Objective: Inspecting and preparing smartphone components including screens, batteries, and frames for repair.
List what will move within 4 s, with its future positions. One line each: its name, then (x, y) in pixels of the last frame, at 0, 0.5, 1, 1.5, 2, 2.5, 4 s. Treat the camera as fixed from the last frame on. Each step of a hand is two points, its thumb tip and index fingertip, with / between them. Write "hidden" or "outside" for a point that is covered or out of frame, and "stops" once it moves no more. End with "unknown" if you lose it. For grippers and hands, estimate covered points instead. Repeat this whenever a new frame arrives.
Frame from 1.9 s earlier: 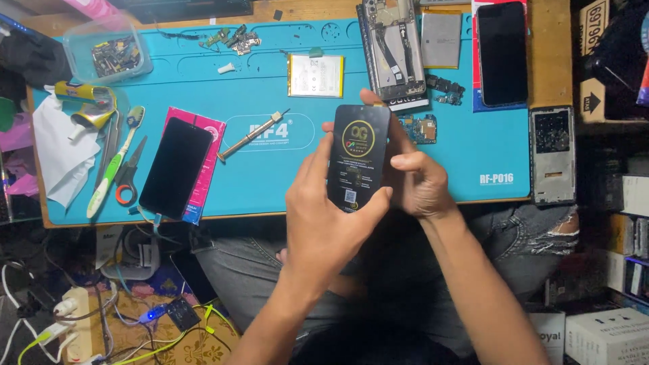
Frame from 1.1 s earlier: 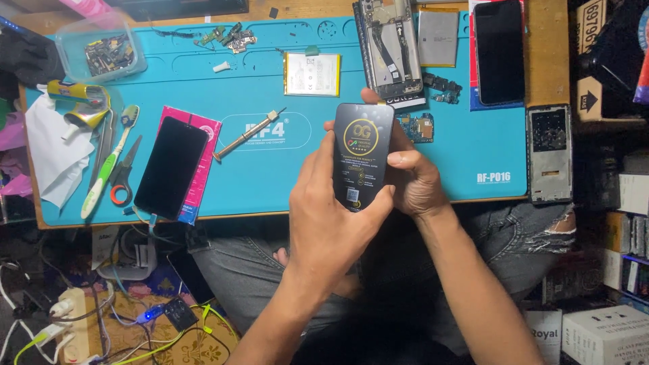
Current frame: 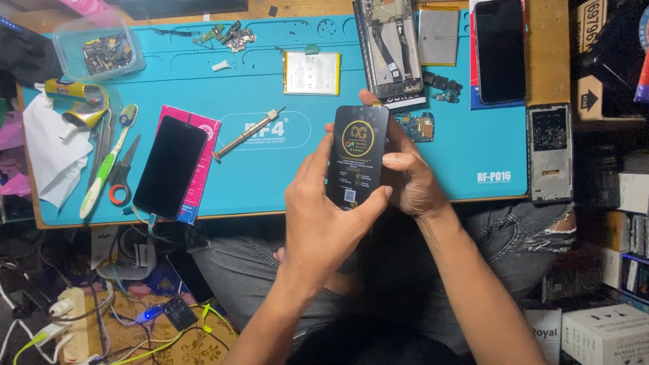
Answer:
black phone screen assembly with gold OG logo: (357, 159) (338, 149) (346, 166) (341, 184) (349, 163) (367, 134) (389, 125)
left hand: (384, 188)/(340, 126) (357, 168)/(303, 121) (336, 156)/(331, 141) (335, 141)/(329, 126) (323, 134)/(318, 121) (354, 174)/(352, 171) (360, 174)/(360, 177)
right hand: (384, 157)/(361, 96) (357, 152)/(351, 123) (352, 165)/(353, 127) (341, 191)/(332, 149) (351, 166)/(354, 124) (366, 141)/(388, 98) (385, 137)/(420, 99)

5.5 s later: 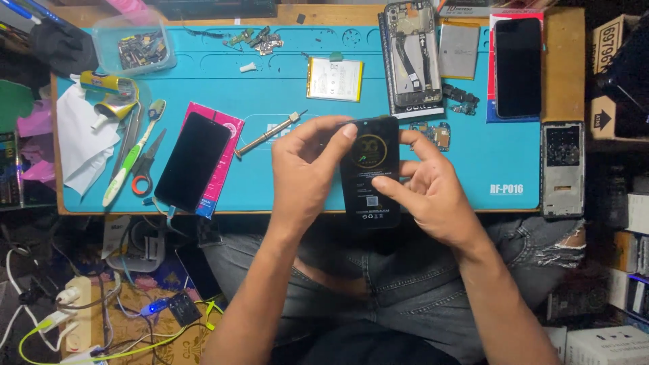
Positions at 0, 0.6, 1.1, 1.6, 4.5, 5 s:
black phone screen assembly with gold OG logo: (370, 172) (385, 157) (373, 163) (365, 155) hidden hidden
left hand: (353, 126)/(355, 115) (362, 170)/(353, 160) (343, 183)/(337, 168) (338, 184)/(333, 174) outside outside
right hand: (374, 187)/(381, 136) (385, 161)/(402, 127) (398, 158)/(435, 123) (363, 158)/(390, 121) unknown

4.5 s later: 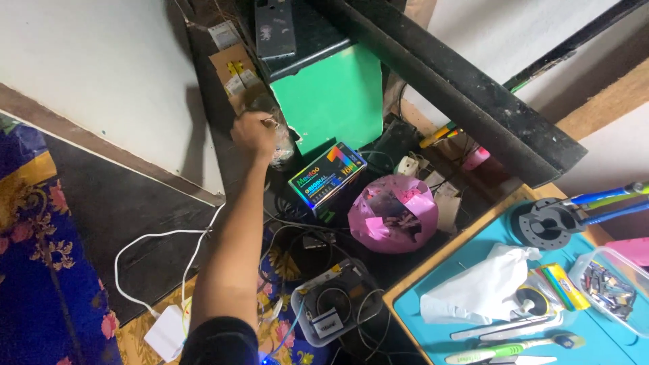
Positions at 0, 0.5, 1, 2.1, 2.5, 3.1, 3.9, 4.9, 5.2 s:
tangled bunch of pale rubber bands: (272, 124) (249, 95) (356, 167) (518, 346) (534, 354) (520, 336) outside stops
left hand: (268, 125)/(268, 121) (244, 95)/(241, 89) (348, 163)/(347, 153) (494, 317)/(492, 297) (519, 345)/(508, 340) (507, 320)/(504, 320) outside outside outside

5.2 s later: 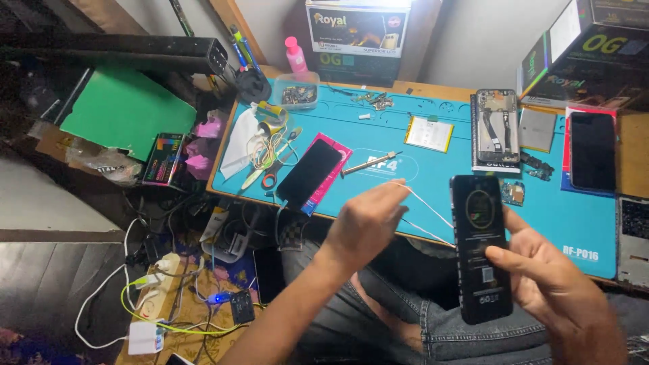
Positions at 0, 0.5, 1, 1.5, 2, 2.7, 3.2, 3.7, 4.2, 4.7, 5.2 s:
black phone screen assembly with gold OG logo: (481, 248) (457, 240) (458, 236) (487, 206) (597, 158) (562, 165) (591, 171) (614, 172) (469, 201) (438, 212) (437, 214)
pale pink rubber band: (428, 213) (401, 198) (446, 212) (473, 199) (526, 180) (515, 186) (518, 181) (536, 161) (450, 201) (432, 210) (432, 212)
left hand: (394, 199)/(397, 184) (410, 211)/(402, 193) (462, 242)/(450, 176) (466, 256)/(454, 229) (435, 225)/(439, 232) (452, 229)/(449, 246) (401, 211)/(410, 232) (412, 157)/(407, 142) (458, 169)/(445, 152) (457, 179)/(437, 152) (459, 184)/(444, 158)
right hand: (499, 251)/(482, 198) (462, 244)/(455, 199) (461, 244)/(458, 206) (484, 212)/(497, 180) (599, 157)/(613, 154) (560, 160)/(579, 158) (603, 159)/(613, 158) (619, 170)/outside (467, 208)/(468, 164) (445, 219)/(435, 179) (442, 220)/(432, 179)

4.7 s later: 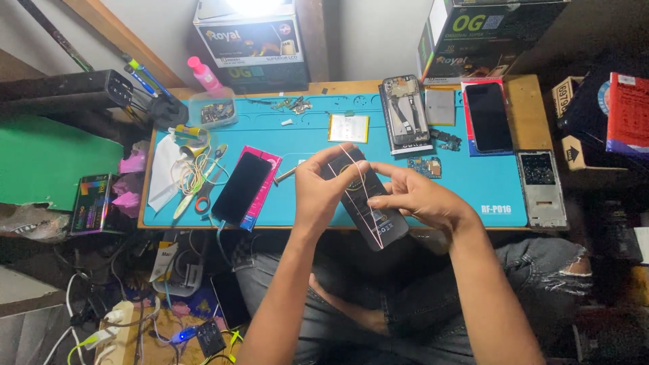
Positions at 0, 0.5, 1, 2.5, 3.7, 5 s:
black phone screen assembly with gold OG logo: (365, 199) (364, 201) (357, 186) (417, 142) (360, 183) (350, 176)
pale pink rubber band: (360, 198) (359, 200) (354, 188) (416, 142) (357, 186) (348, 175)
left hand: (370, 165)/(351, 143) (373, 170)/(358, 147) (362, 161)/(326, 165) (370, 179)/(374, 172) (253, 159)/(275, 172) (359, 202)/(352, 197)
right hand: (373, 204)/(361, 168) (370, 205)/(359, 169) (363, 194)/(357, 159) (418, 158)/(447, 134) (376, 174)/(349, 185) (365, 178)/(344, 176)

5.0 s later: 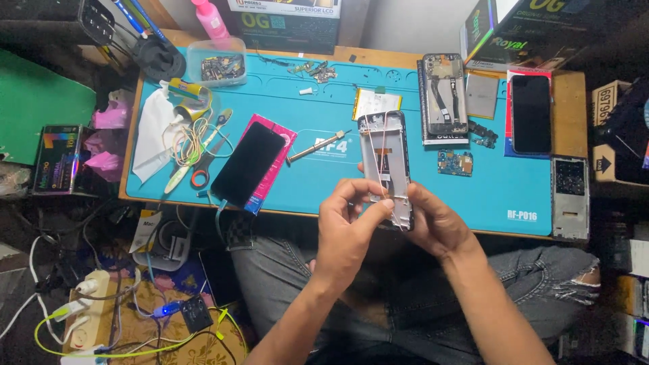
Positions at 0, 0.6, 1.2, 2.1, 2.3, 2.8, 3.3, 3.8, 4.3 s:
black phone screen assembly with gold OG logo: (385, 170) (394, 183) (385, 188) (387, 187) (386, 189) (389, 192) (418, 156) stops
pale pink rubber band: (383, 168) (392, 184) (383, 186) (383, 186) (382, 188) (385, 192) (415, 157) stops
pale pink rubber band: hidden hidden hidden hidden hidden hidden hidden (187, 137) (145, 134)
left hand: (396, 203)/(387, 195) (363, 161)/(346, 142) (374, 165)/(370, 166) (378, 167)/(370, 146) (378, 168)/(371, 146) (374, 163)/(359, 153) (234, 143)/(235, 143) (189, 135)/(191, 140) (152, 137)/(152, 134)
right hand: (404, 175)/(373, 167) (438, 182)/(378, 175) (405, 210)/(372, 197) (404, 207)/(371, 196) (404, 209)/(374, 195) (416, 209)/(378, 192) (424, 170)/(405, 154) (425, 168)/(416, 146) (425, 167)/(416, 145)

